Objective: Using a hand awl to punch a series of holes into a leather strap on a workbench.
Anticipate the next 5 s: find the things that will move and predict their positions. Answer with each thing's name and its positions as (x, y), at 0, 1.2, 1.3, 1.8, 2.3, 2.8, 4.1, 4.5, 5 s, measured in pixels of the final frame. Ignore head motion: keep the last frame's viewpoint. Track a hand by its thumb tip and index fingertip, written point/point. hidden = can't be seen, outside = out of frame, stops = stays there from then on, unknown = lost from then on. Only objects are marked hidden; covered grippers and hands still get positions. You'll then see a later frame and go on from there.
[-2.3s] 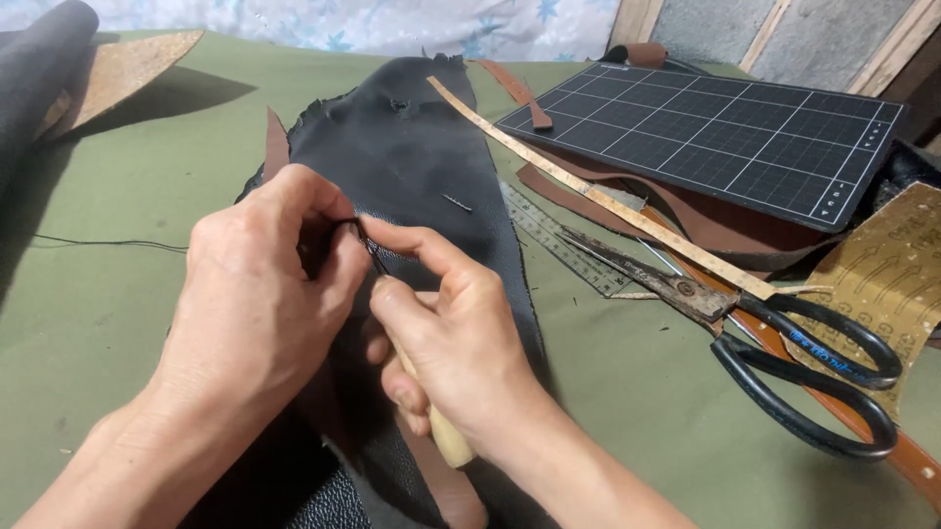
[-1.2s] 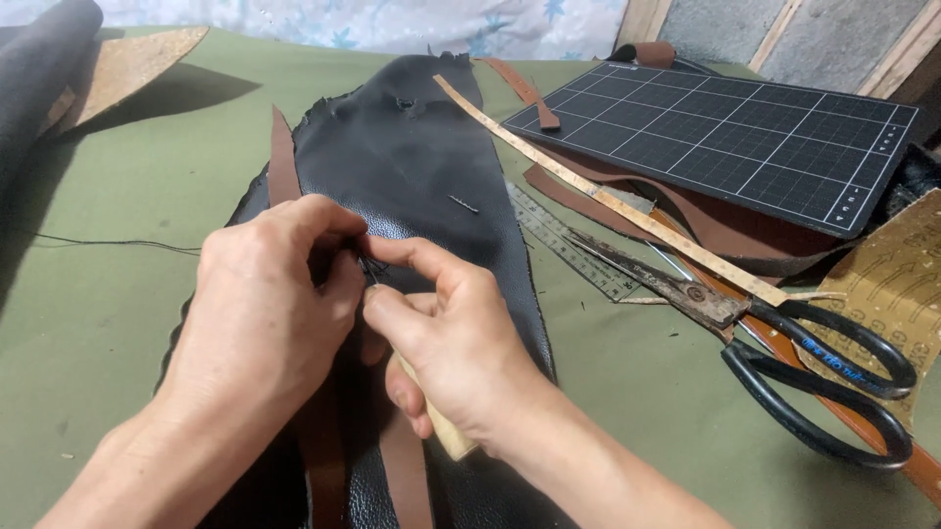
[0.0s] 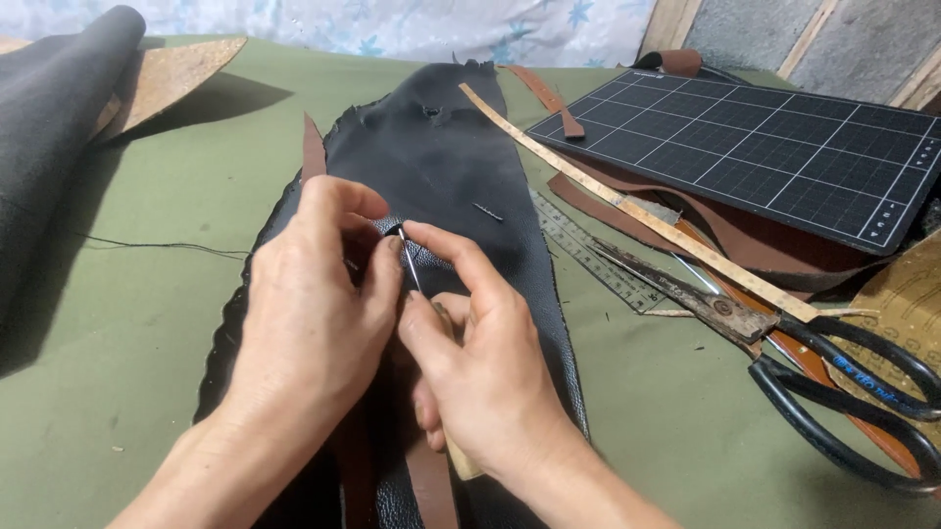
wooden-handled awl: (441, 367) (441, 367) (444, 367) (444, 328) (448, 361) (464, 348) (469, 350) (451, 347) (467, 339)
long brown leather strap: (353, 433) (349, 435) (348, 433) (344, 391) (338, 390) (337, 385) (341, 433) (341, 430) (338, 416)
left hand: (388, 244)/(382, 229) (386, 246)/(392, 238) (387, 245)/(393, 239) (386, 227)/(393, 212) (387, 231)/(391, 223) (387, 232)/(389, 234) (391, 261)/(398, 246) (393, 247)/(393, 239) (376, 236)/(385, 231)
right hand: (414, 307)/(396, 231) (419, 307)/(398, 232) (419, 310)/(398, 232) (413, 300)/(423, 210) (435, 270)/(422, 199) (442, 271)/(403, 219) (438, 283)/(422, 245) (428, 269)/(409, 228) (420, 271)/(425, 261)

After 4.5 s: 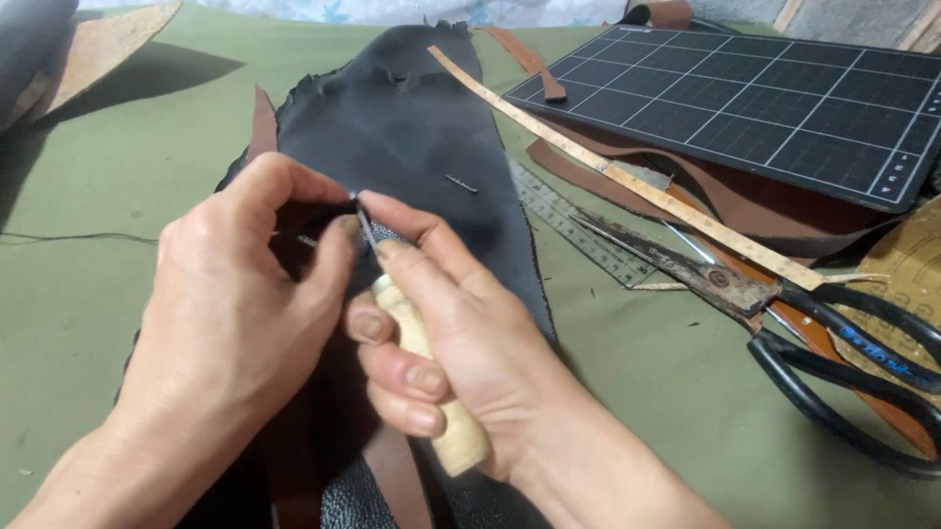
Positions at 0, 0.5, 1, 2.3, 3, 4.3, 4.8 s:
wooden-handled awl: (412, 335) (425, 326) (419, 343) (398, 385) (401, 401) (393, 338) (396, 384)
long brown leather strap: (290, 433) (284, 419) (287, 439) (288, 424) (289, 420) (278, 415) (272, 431)
left hand: (341, 225)/(342, 217) (319, 213)/(330, 206) (327, 223)/(338, 221) (317, 231)/(323, 222) (310, 225)/(311, 238) (292, 235)/(287, 224) (298, 217)/(295, 214)
right hand: (378, 248)/(358, 202) (366, 251)/(372, 239) (366, 276)/(360, 238) (340, 295)/(342, 223) (347, 332)/(322, 231) (346, 326)/(315, 237) (337, 299)/(320, 227)

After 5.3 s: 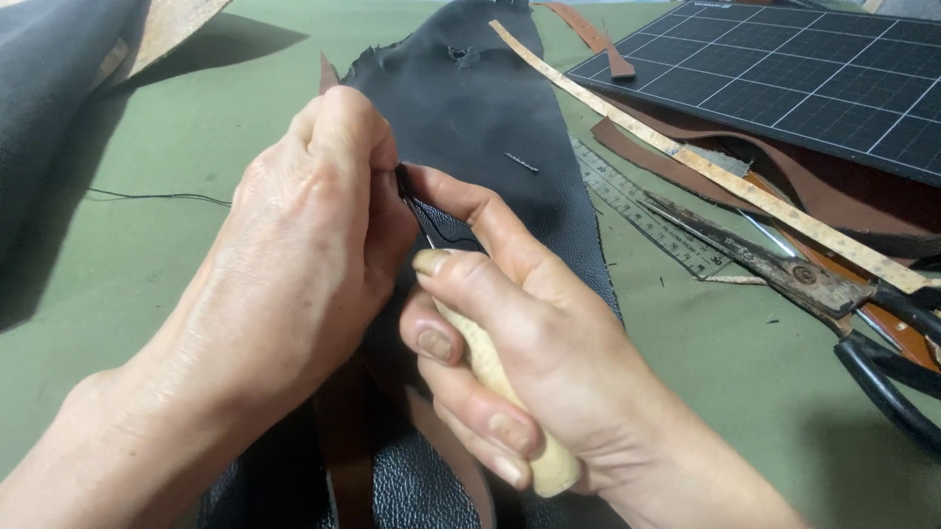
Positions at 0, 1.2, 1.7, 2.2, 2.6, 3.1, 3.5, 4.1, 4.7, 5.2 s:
wooden-handled awl: (479, 350) (480, 325) (463, 329) (465, 373) (468, 376) (477, 335) (462, 344) (454, 352) (460, 327) (451, 336)
long brown leather strap: (344, 408) (344, 363) (341, 365) (341, 357) (342, 354) (345, 342) (341, 356) (340, 374) (339, 355) (338, 353)
left hand: (372, 186)/(370, 179) (389, 173)/(389, 159) (379, 179)/(382, 181) (378, 196)/(389, 182) (379, 190)/(386, 185) (387, 186)/(393, 190) (380, 210)/(393, 200) (382, 217)/(392, 211) (393, 182)/(391, 169) (369, 162)/(374, 167)
right hand: (423, 262)/(390, 184) (431, 234)/(398, 158) (422, 241)/(422, 120) (420, 266)/(397, 151) (416, 267)/(391, 167) (438, 251)/(390, 159) (421, 294)/(393, 196) (421, 306)/(399, 210) (435, 221)/(411, 158) (414, 239)/(406, 151)

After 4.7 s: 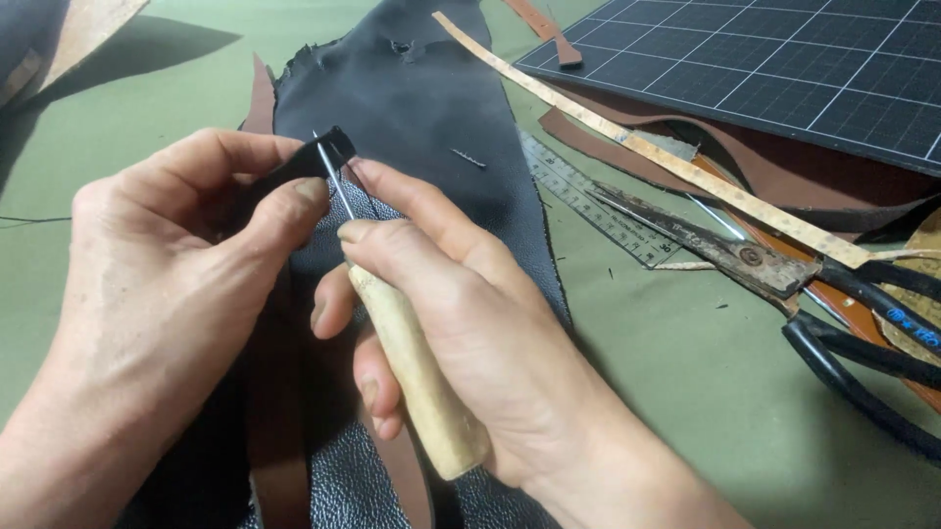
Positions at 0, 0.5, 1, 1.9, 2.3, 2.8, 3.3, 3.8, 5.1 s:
wooden-handled awl: (400, 335) (391, 346) (397, 371) (395, 384) (434, 346) (438, 350) (434, 355) (403, 374) (422, 342)
long brown leather strap: (275, 375) (272, 373) (275, 409) (285, 433) (294, 427) (292, 432) (292, 437) (292, 432) (293, 417)
left hand: (322, 184)/(320, 171) (292, 165)/(298, 170) (292, 206)/(292, 201) (326, 243)/(324, 223) (316, 233)/(314, 210) (320, 234)/(321, 216) (319, 233)/(324, 219) (323, 238)/(325, 229) (315, 212)/(318, 210)
right hand: (351, 225)/(340, 158) (331, 247)/(333, 151) (338, 272)/(309, 187) (349, 296)/(334, 221) (358, 258)/(343, 215) (362, 266)/(368, 238) (354, 248)/(392, 287) (361, 285)/(343, 223) (345, 256)/(319, 194)

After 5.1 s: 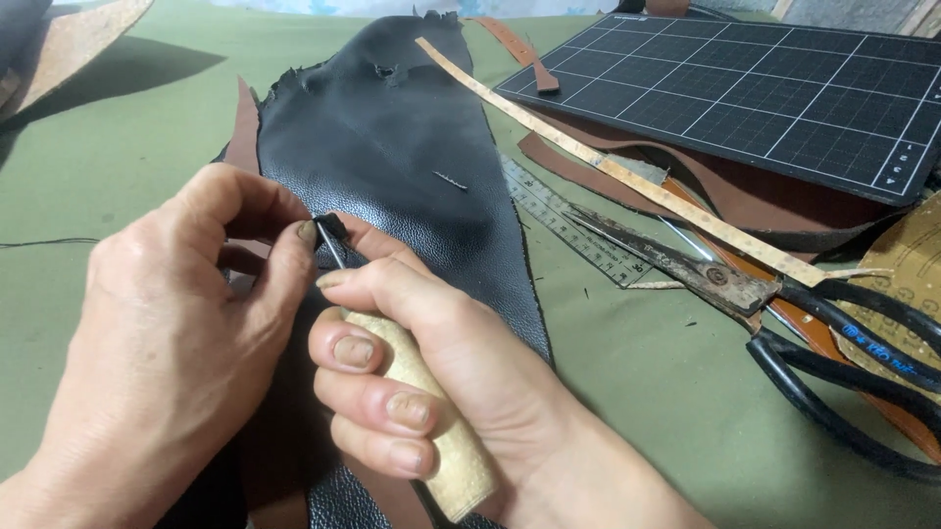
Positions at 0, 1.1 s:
right hand: (329, 282)/(304, 220) (323, 308)/(315, 252)

